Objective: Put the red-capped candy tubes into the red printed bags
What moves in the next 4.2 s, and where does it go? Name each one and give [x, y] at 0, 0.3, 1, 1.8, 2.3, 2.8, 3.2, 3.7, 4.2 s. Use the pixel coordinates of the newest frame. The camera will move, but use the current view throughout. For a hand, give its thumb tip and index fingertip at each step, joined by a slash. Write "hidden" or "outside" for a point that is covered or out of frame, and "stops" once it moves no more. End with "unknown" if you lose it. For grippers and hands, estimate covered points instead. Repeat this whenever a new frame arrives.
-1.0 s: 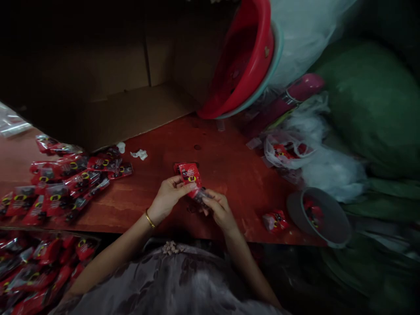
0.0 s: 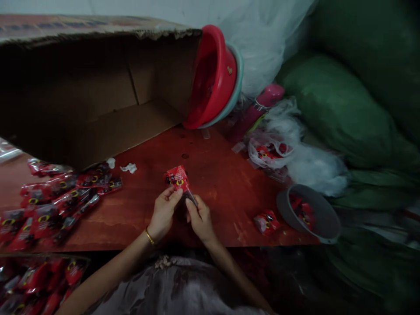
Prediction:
red printed candy bag: [179, 182] [184, 186] [165, 207] hidden hidden hidden hidden hidden hidden
large bunch of red candy bags: [52, 205] [52, 205] [52, 205] [52, 205] [64, 212] outside hidden hidden hidden
small bunch of red candy bags: hidden hidden hidden hidden outside outside [8, 209] outside hidden
left hand: [183, 189]/[180, 187] [189, 194]/[185, 193] [176, 214]/[178, 215] outside [40, 211]/[28, 199] outside [7, 248]/outside outside outside
right hand: [188, 200]/[186, 207] [191, 204]/[188, 211] [179, 225]/[176, 213] [79, 245]/[82, 216] [89, 221]/[72, 186] outside [19, 189]/[33, 168] outside outside

